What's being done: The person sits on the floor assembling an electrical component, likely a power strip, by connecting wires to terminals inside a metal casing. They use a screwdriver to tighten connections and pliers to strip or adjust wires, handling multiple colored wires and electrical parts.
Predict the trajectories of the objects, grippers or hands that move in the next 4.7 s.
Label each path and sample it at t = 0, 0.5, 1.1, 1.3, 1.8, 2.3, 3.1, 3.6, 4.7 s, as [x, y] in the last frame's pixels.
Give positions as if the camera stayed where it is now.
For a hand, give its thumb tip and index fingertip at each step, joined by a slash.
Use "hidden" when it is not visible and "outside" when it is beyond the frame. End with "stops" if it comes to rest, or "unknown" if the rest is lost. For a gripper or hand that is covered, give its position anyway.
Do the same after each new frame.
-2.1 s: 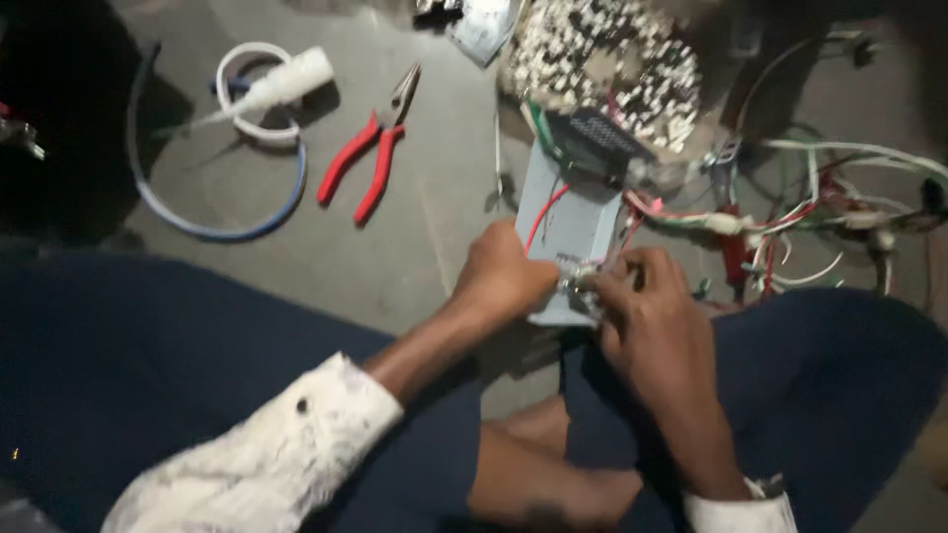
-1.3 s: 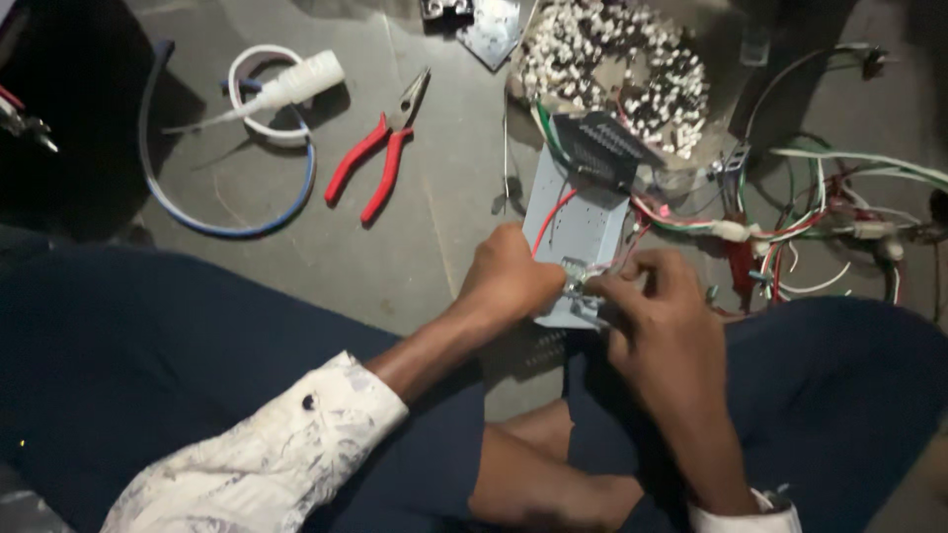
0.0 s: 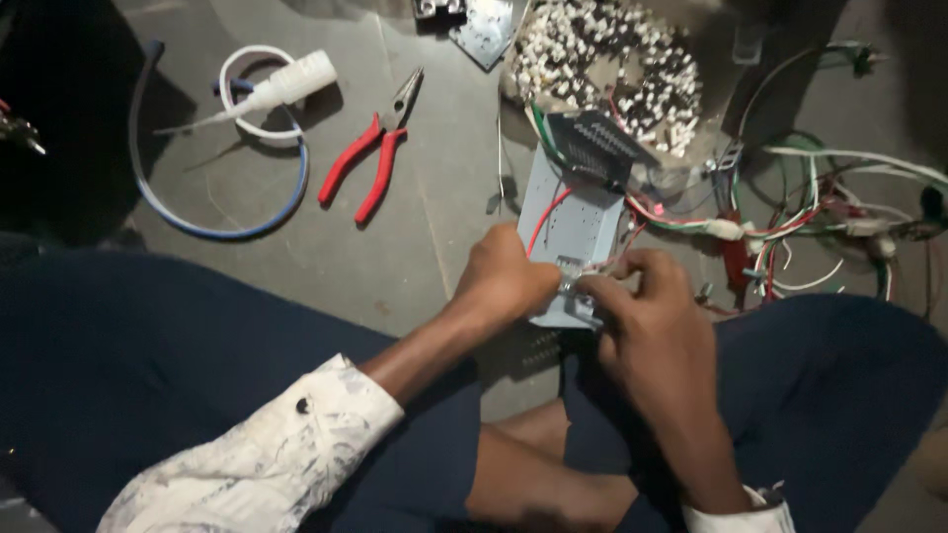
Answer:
grey perforated metal casing with attached wires: [573, 227] [573, 226] [573, 225] [572, 225] [573, 224] [572, 225] [571, 225] [569, 222] [550, 217]
left hand: [548, 272]/[541, 256] [543, 273]/[541, 256] [547, 271]/[537, 259] [547, 270]/[539, 253] [546, 274]/[535, 258] [547, 275]/[541, 259] [543, 271]/[536, 255] [540, 272]/[536, 257] [576, 282]/[569, 247]
right hand: [615, 320]/[588, 282] [612, 323]/[585, 283] [612, 331]/[585, 284] [615, 327]/[584, 283] [612, 319]/[584, 281] [616, 321]/[593, 287] [611, 323]/[584, 286] [653, 286]/[644, 251] [653, 282]/[614, 284]

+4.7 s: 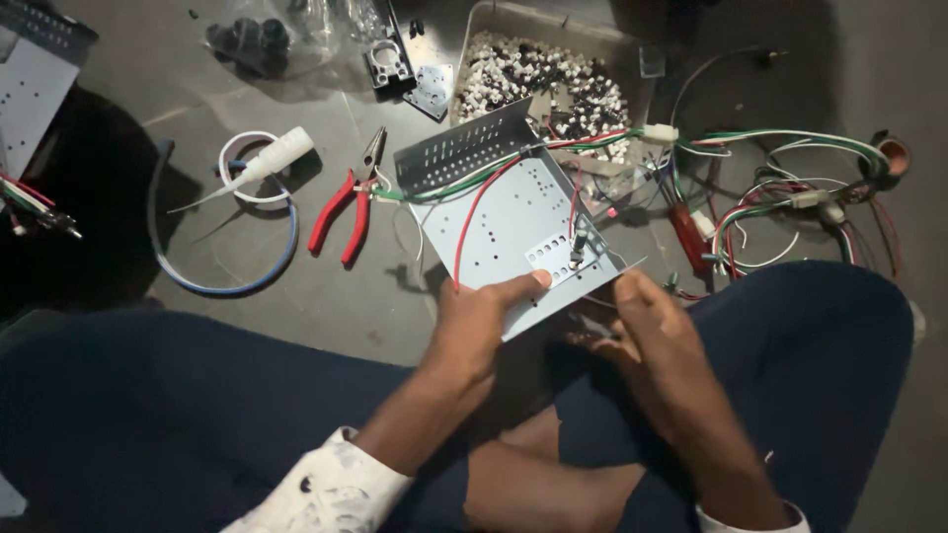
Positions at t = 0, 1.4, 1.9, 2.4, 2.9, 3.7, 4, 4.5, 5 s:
grey perforated metal casing with attached wires: [514, 230] [559, 250] [549, 256] [556, 256] [549, 258] [545, 261] [544, 263] [543, 269] [550, 266]
left hand: [545, 282]/[537, 254] [594, 248]/[638, 215] [603, 252]/[605, 216] [603, 258]/[621, 223] [624, 269]/[616, 244] [617, 269]/[610, 241] [619, 274]/[606, 244] [612, 273]/[608, 240] [601, 280]/[609, 242]
right hand: [619, 273]/[590, 284] [677, 247]/[663, 221] [668, 256]/[655, 223] [677, 259]/[657, 229] [668, 257]/[653, 230] [665, 262]/[653, 235] [662, 263]/[648, 234] [659, 264]/[648, 238] [665, 258]/[652, 232]

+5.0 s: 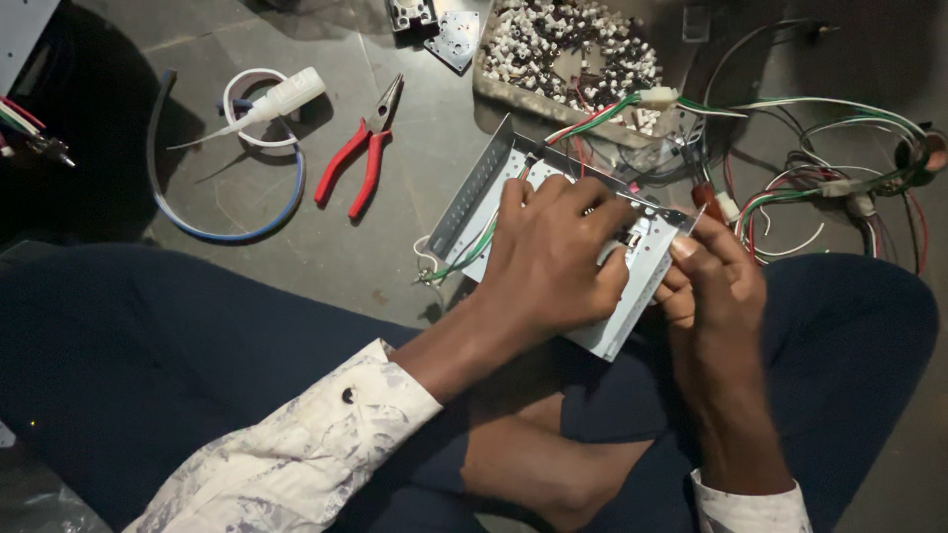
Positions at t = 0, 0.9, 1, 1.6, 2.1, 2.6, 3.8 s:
left hand: [615, 256]/[628, 217] [616, 252]/[640, 219] [615, 256]/[642, 221] [615, 254]/[632, 231] [633, 254]/[642, 218] [634, 253]/[642, 223] [587, 218]/[589, 185]
right hand: [684, 239]/[672, 211] [697, 243]/[677, 217] [696, 248]/[677, 222] [686, 244]/[674, 221] [699, 240]/[676, 215] [693, 241]/[671, 216] [686, 231]/[655, 188]

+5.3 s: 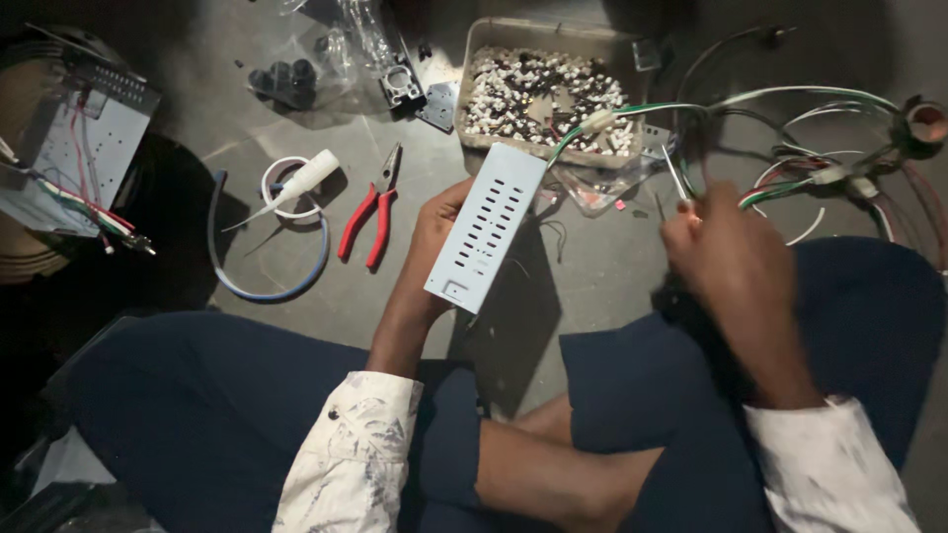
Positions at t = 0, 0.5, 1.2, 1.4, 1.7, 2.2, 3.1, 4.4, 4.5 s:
grey perforated metal casing with attached wires: [486, 228] [478, 231] [478, 229] [479, 230] [481, 232] [488, 230] [502, 230] [574, 281] [577, 282]
red-handled screwdriver: [689, 207] [614, 261] [607, 256] [605, 259] [606, 261] [613, 259] [618, 269] [708, 251] [717, 252]
left hand: [500, 210]/[511, 192] [497, 214]/[503, 186] [494, 214]/[502, 186] [494, 213]/[502, 182] [496, 214]/[502, 177] [502, 213]/[512, 183] [517, 213]/[527, 177] [618, 272]/[622, 239] [619, 276]/[623, 235]
right hand: [676, 223]/[703, 214] [623, 282]/[620, 241] [616, 287]/[614, 231] [620, 285]/[612, 244] [612, 281]/[615, 255] [607, 275]/[622, 254] [608, 284]/[618, 274] [652, 262]/[677, 260] [673, 261]/[687, 257]

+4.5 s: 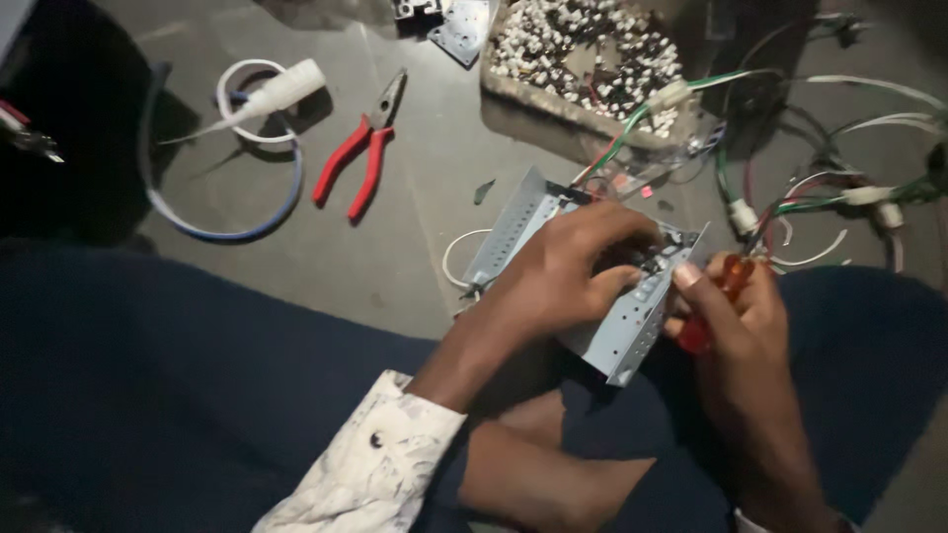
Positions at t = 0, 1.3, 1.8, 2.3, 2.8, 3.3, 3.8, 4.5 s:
grey perforated metal casing with attached wires: [584, 274] [579, 251] [515, 213] [506, 211] [514, 216] [511, 222] [524, 226] [506, 229]
red-handled screwdriver: [739, 266] [703, 239] [659, 281] [646, 283] [645, 280] [645, 280] [634, 285] [616, 284]
left hand: [634, 277]/[650, 234] [598, 232]/[603, 192] [541, 202]/[553, 167] [535, 203]/[547, 158] [547, 201]/[562, 166] [541, 212]/[550, 171] [556, 210]/[572, 186] [544, 213]/[560, 195]
right hand: [692, 269]/[704, 266] [708, 250]/[672, 223] [646, 302]/[657, 266] [644, 298]/[634, 267] [646, 293]/[623, 273] [626, 307]/[652, 279] [626, 294]/[629, 284] [608, 297]/[606, 256]

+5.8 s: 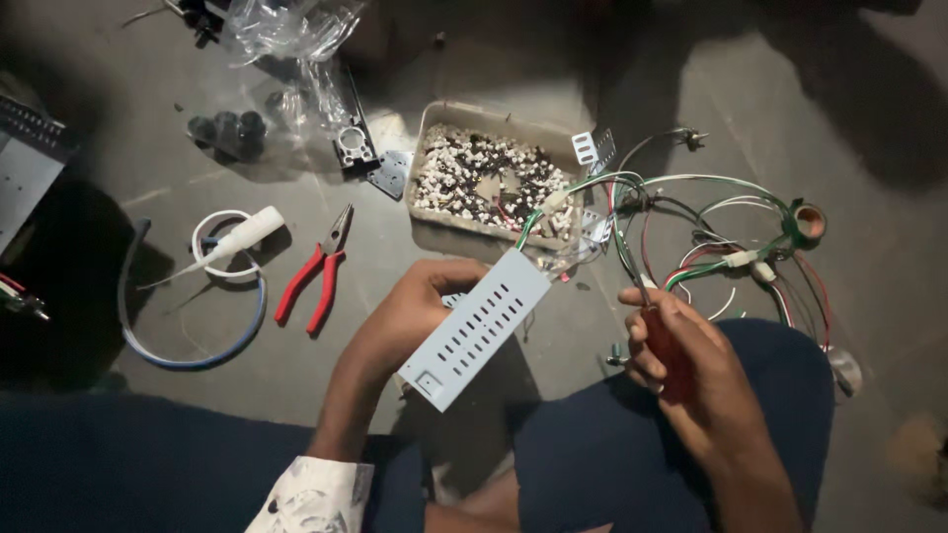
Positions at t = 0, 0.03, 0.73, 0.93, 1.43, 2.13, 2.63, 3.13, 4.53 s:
grey perforated metal casing with attached wires: [474, 329] [476, 330] [482, 346] [494, 356] [479, 338] [488, 336] [476, 340] [486, 337] [486, 334]
red-handled screwdriver: [652, 314] [652, 316] [646, 299] [619, 311] [592, 292] [601, 273] stops
left hand: [496, 323]/[506, 293] [497, 324]/[507, 293] [512, 330]/[522, 304] [515, 342]/[527, 316] [523, 367]/[535, 362] [463, 319]/[470, 305] [506, 304]/[494, 304] [439, 286]/[435, 288] [376, 324]/[374, 307]
right hand: [669, 308]/[627, 302] [668, 308]/[626, 301] [634, 308]/[630, 289] [607, 316]/[623, 308] [597, 281]/[601, 302] [545, 327]/[552, 322] [540, 330]/[549, 318] [545, 330]/[551, 322] [547, 325]/[554, 316]

